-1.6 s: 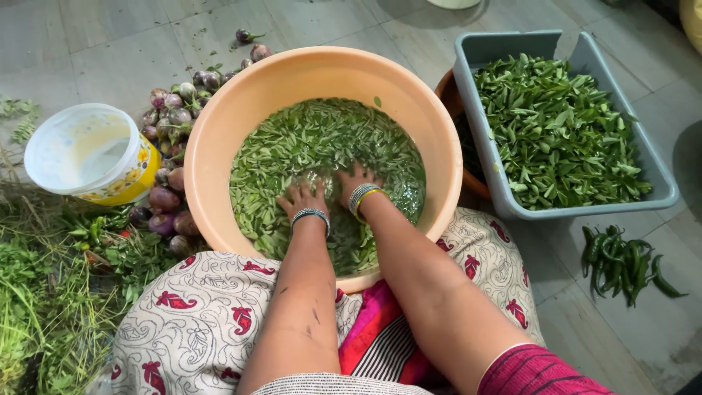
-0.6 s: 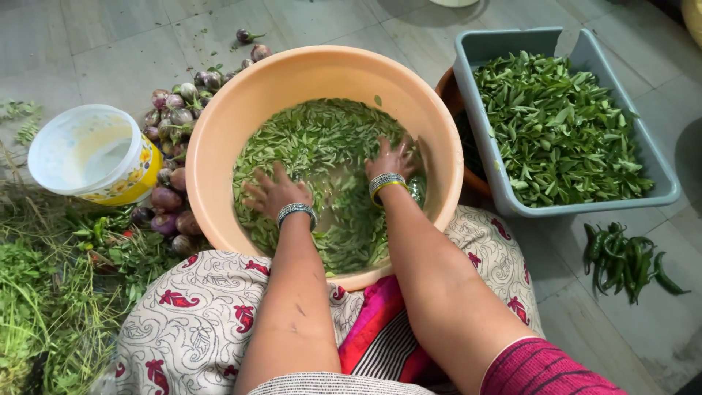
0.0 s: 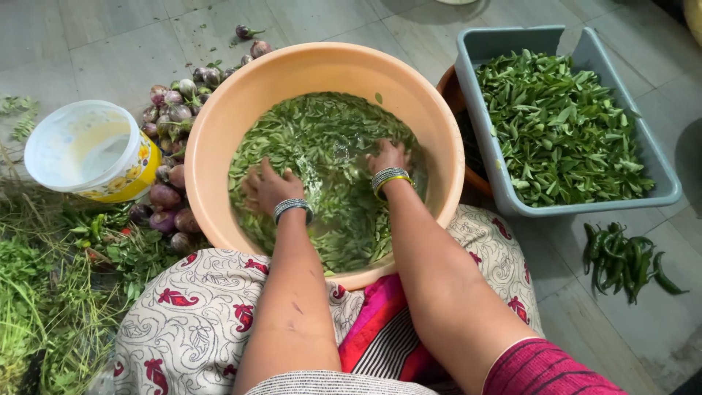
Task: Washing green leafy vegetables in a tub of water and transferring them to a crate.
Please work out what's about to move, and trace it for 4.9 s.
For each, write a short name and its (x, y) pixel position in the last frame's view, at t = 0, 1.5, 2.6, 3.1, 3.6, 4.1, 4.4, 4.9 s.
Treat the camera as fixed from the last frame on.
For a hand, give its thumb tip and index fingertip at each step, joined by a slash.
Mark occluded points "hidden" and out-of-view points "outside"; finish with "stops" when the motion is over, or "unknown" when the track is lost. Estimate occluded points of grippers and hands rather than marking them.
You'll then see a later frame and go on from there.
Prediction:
handful of green leaves: hidden (340, 174) (329, 158) (334, 147) (331, 116) (333, 122) (335, 121) (336, 141)
left hand: (288, 172)/(267, 156) (323, 157)/(326, 150) (326, 179)/(317, 145) (332, 161)/(323, 136) (328, 135)/(321, 109) (328, 143)/(322, 116) (331, 141)/(323, 116) (333, 157)/(323, 134)
right hand: (368, 159)/(376, 141) (362, 132)/(338, 150) (339, 177)/(332, 146) (343, 163)/(338, 138) (342, 132)/(338, 107) (345, 140)/(340, 115) (345, 140)/(341, 116) (347, 154)/(342, 130)

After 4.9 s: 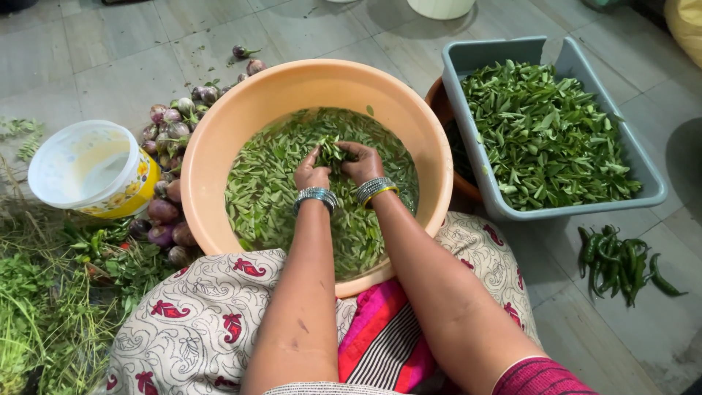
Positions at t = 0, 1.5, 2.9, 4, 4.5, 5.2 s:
handful of green leaves: (330, 153) (338, 139) (579, 89) (548, 99) (557, 104) (548, 110)
left hand: (328, 168)/(318, 146) (334, 156)/(326, 132) (552, 101)/(558, 75) (526, 78)/(536, 82) (543, 112)/(552, 101) (538, 107)/(541, 94)
right hand: (341, 164)/(336, 142) (351, 153)/(345, 129) (593, 107)/(600, 68) (560, 122)/(564, 106) (572, 98)/(583, 87) (547, 121)/(557, 106)

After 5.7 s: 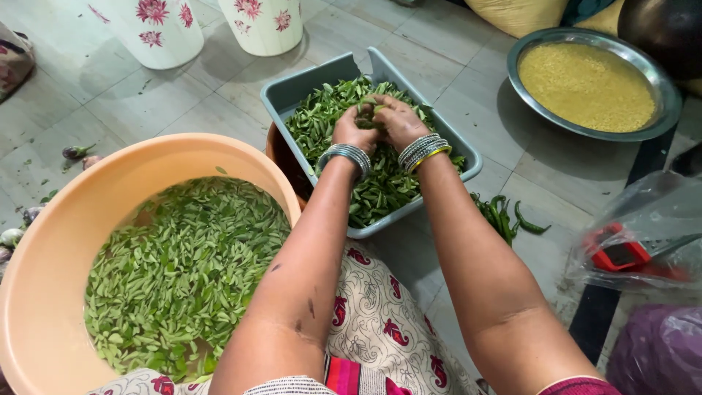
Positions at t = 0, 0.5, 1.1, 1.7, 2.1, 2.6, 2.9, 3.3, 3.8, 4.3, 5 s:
left hand: (383, 129)/(370, 109) (375, 125)/(370, 117) (366, 156)/(370, 137) (354, 151)/(360, 124) (328, 135)/(325, 105) (343, 150)/(337, 114) (347, 153)/(338, 118) (377, 183)/(369, 127) (370, 194)/(381, 160) (369, 187)/(373, 158) (360, 113)/(357, 98)
right hand: (379, 114)/(366, 98) (380, 116)/(366, 107) (402, 158)/(385, 143) (386, 130)/(369, 119) (406, 124)/(393, 110) (402, 128)/(391, 111) (423, 145)/(411, 124) (427, 145)/(414, 127) (432, 154)/(424, 147) (379, 142)/(365, 126) (351, 97)/(352, 87)

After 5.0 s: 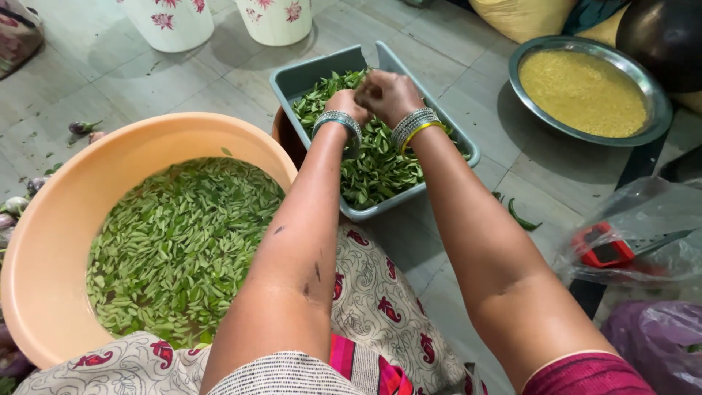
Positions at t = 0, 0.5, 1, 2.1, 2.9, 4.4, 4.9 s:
handful of green leaves: hidden hidden hidden (215, 228) (210, 226) (210, 235) (214, 252)
left hand: (365, 113)/(363, 99) (336, 66)/(355, 92) (282, 100)/(279, 101) (201, 245)/(202, 225) (191, 240)/(178, 213) (209, 251)/(195, 233) (209, 266)/(200, 246)
right hand: (359, 96)/(360, 87) (382, 107)/(372, 99) (318, 119)/(306, 109) (233, 214)/(221, 212) (235, 225)/(219, 205) (225, 247)/(205, 219) (225, 257)/(209, 238)

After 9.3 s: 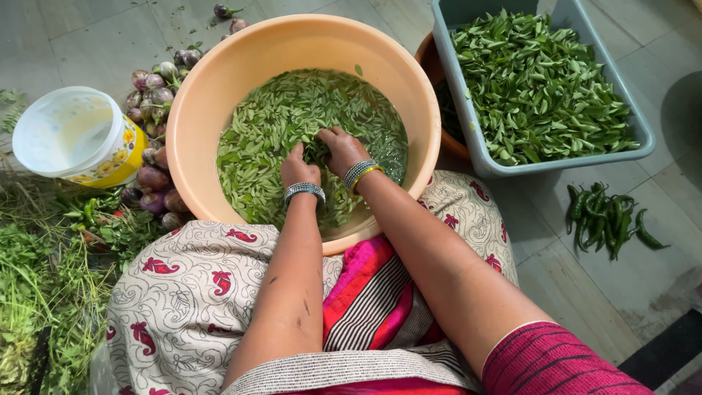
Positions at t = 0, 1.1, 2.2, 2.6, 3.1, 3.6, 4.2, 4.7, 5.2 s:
handful of green leaves: (316, 149) (310, 118) (481, 12) (560, 5) outside (556, 2) outside (531, 26) hidden
left hand: (305, 163)/(299, 144) (300, 132)/(292, 111) (451, 27)/outside (551, 24)/outside (552, 9)/outside (537, 5)/outside (541, 9)/outside (526, 28)/(527, 14) (495, 66)/(507, 45)
right hand: (328, 157)/(318, 135) (323, 130)/(317, 107) (481, 34)/outside (560, 34)/outside (546, 40)/outside (569, 16)/outside (533, 39)/outside (530, 71)/(546, 47) (550, 101)/(516, 95)

